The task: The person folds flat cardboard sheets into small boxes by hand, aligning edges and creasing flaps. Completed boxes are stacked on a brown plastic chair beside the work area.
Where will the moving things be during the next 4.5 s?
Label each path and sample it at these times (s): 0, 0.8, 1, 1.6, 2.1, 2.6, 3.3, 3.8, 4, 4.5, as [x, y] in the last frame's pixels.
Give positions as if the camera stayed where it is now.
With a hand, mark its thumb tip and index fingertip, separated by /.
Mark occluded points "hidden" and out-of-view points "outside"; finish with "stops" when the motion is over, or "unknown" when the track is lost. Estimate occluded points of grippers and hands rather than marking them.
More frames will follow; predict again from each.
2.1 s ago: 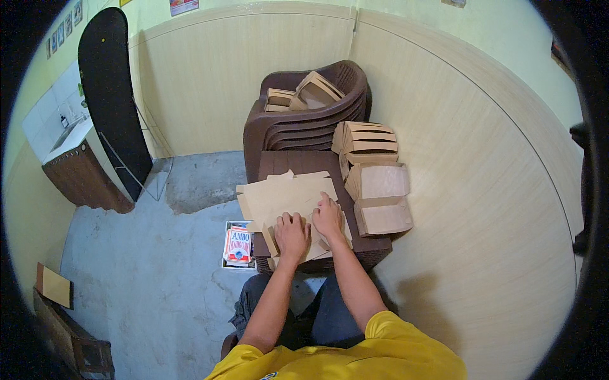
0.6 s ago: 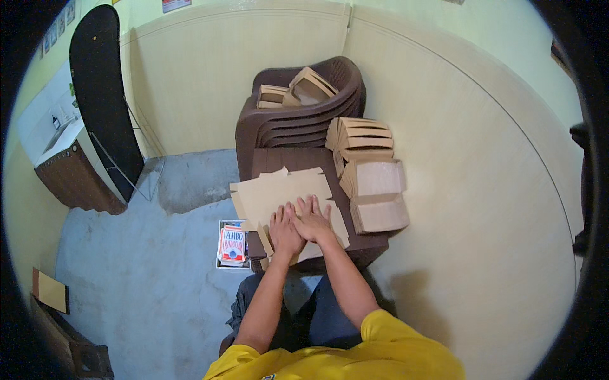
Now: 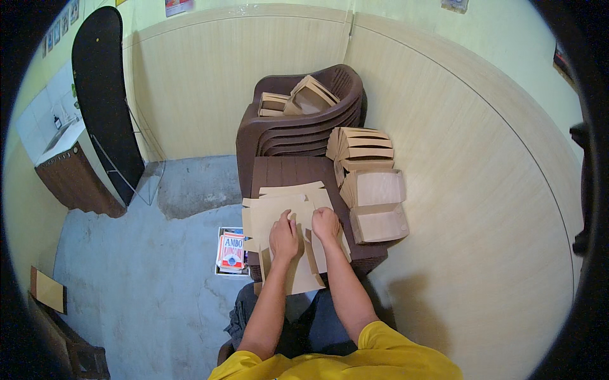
brown cardboard box blank: [288, 242] [289, 240] [289, 242] [289, 246] [283, 228] [283, 231] [290, 230] [285, 226] [285, 228] [278, 230]
left hand: [296, 223]/[290, 213] [302, 219]/[299, 204] [302, 221]/[299, 208] [301, 222]/[299, 205] [320, 240]/[314, 228] [311, 259]/[307, 258] [300, 254]/[295, 246] [311, 259]/[310, 252] [309, 259]/[310, 253] [307, 255]/[306, 254]
right hand: [314, 212]/[317, 213] [294, 225]/[304, 214] [295, 239]/[307, 220] [291, 225]/[307, 203] [320, 248]/[323, 240] [324, 248]/[320, 248] [316, 254]/[320, 243] [314, 253]/[317, 249] stops

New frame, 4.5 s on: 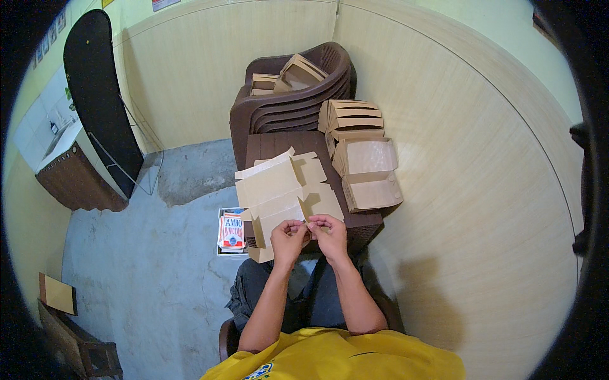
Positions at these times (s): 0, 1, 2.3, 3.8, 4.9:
left hand: [302, 225]/[301, 225] [306, 225]/[306, 223] [307, 221]/[308, 219] [305, 233]/[304, 225] [290, 241]/[292, 231]

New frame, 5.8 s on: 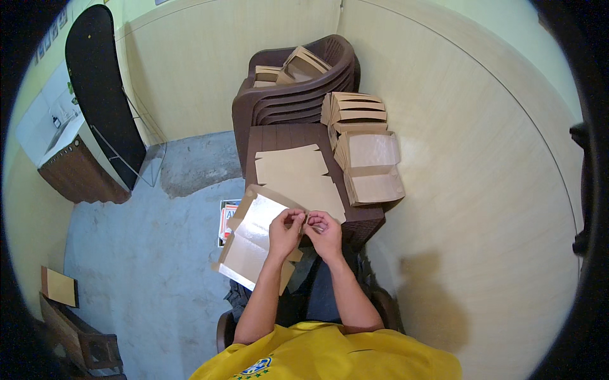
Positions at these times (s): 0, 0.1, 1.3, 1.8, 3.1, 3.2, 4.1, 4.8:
brown cardboard box blank: [259, 237] [259, 237] [271, 237] [273, 240] [269, 224] [271, 223] [275, 225] [275, 222]
left hand: [303, 214]/[302, 216] [302, 215]/[301, 215] [291, 208]/[292, 206] [298, 218]/[297, 209] [306, 230]/[300, 218] [305, 229]/[303, 216] [298, 220]/[299, 214] [300, 217]/[300, 211]
right hand: [304, 225]/[308, 214] [304, 224]/[309, 212] [304, 215]/[309, 208] [304, 218]/[306, 212] [307, 212]/[309, 198] [307, 214]/[311, 199] [311, 217]/[311, 210] [310, 215]/[311, 211]

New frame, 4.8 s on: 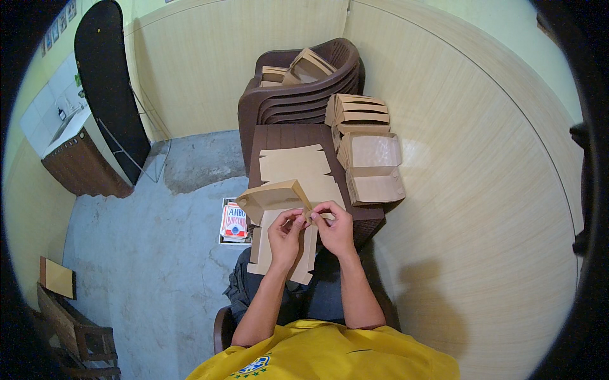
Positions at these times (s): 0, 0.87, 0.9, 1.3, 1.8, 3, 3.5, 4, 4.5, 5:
brown cardboard box blank: [278, 220] [278, 217] [278, 218] [277, 213] [297, 199] [279, 240] [291, 244] [284, 248] [286, 245] [280, 248]
left hand: [302, 217]/[302, 210] [304, 217]/[304, 211] [304, 217]/[304, 211] [306, 219]/[305, 211] [300, 246]/[306, 241] [304, 234]/[304, 229] [317, 246]/[316, 241] [306, 242]/[305, 233] [304, 243]/[302, 232] [297, 244]/[293, 237]
right hand: [312, 215]/[313, 211] [310, 220]/[311, 215] [309, 221]/[310, 216] [307, 223]/[311, 213] [341, 207]/[351, 185] [326, 258]/[330, 247] [323, 245]/[325, 245] [320, 239]/[322, 241] [316, 238]/[319, 239] [306, 240]/[308, 239]

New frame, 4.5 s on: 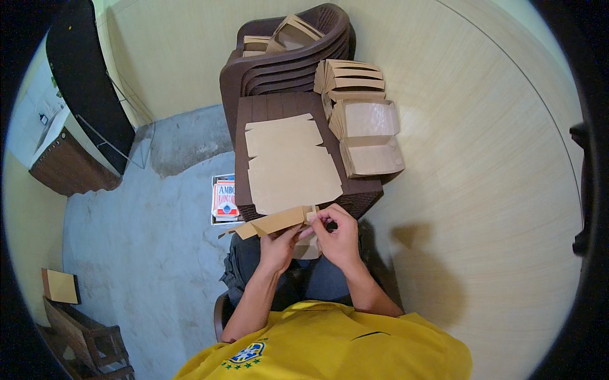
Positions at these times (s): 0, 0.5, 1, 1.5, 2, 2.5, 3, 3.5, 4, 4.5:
brown cardboard box blank: [280, 226] [273, 230] [273, 232] [268, 234] [276, 216] [291, 199] [285, 217] [276, 203] [274, 206] [274, 209]
left hand: [298, 222]/[296, 210] [292, 224]/[287, 216] [291, 231]/[283, 221] [303, 235]/[297, 218] [311, 238]/[309, 228] [299, 244]/[302, 226] [310, 229]/[301, 214] [297, 212]/[293, 203] [307, 215]/[308, 202] [310, 216]/[311, 204]
right hand: [311, 218]/[314, 218] [301, 220]/[303, 219] [304, 228]/[303, 220] [306, 231]/[298, 211] [326, 223]/[312, 200] [298, 244]/[319, 186] [311, 233]/[308, 196] [316, 219]/[320, 213] [318, 217]/[331, 198] [319, 217]/[335, 212]

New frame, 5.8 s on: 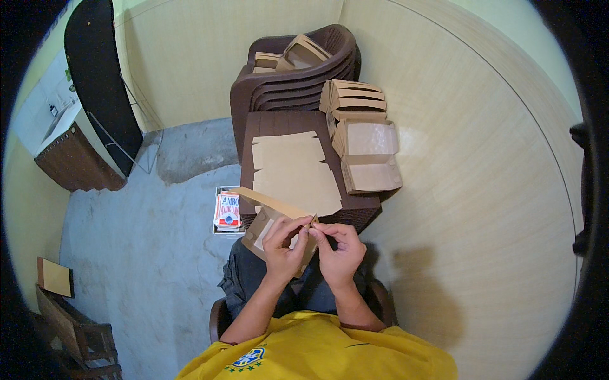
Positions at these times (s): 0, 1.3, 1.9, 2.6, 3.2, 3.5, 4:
brown cardboard box blank: [276, 226] [303, 229] [303, 240] [296, 249] [309, 230] [291, 230] [278, 260]
left hand: [305, 228]/[307, 215] [315, 240]/[314, 230] [311, 233]/[310, 233] [317, 243]/[314, 241] [321, 248]/[317, 238] [321, 257]/[315, 243] [305, 248]/[313, 230]
right hand: [313, 231]/[325, 225] [329, 225]/[319, 202] [327, 232]/[319, 207] [324, 235]/[314, 213] [330, 234]/[333, 210] [344, 245]/[346, 219] [318, 235]/[320, 225]

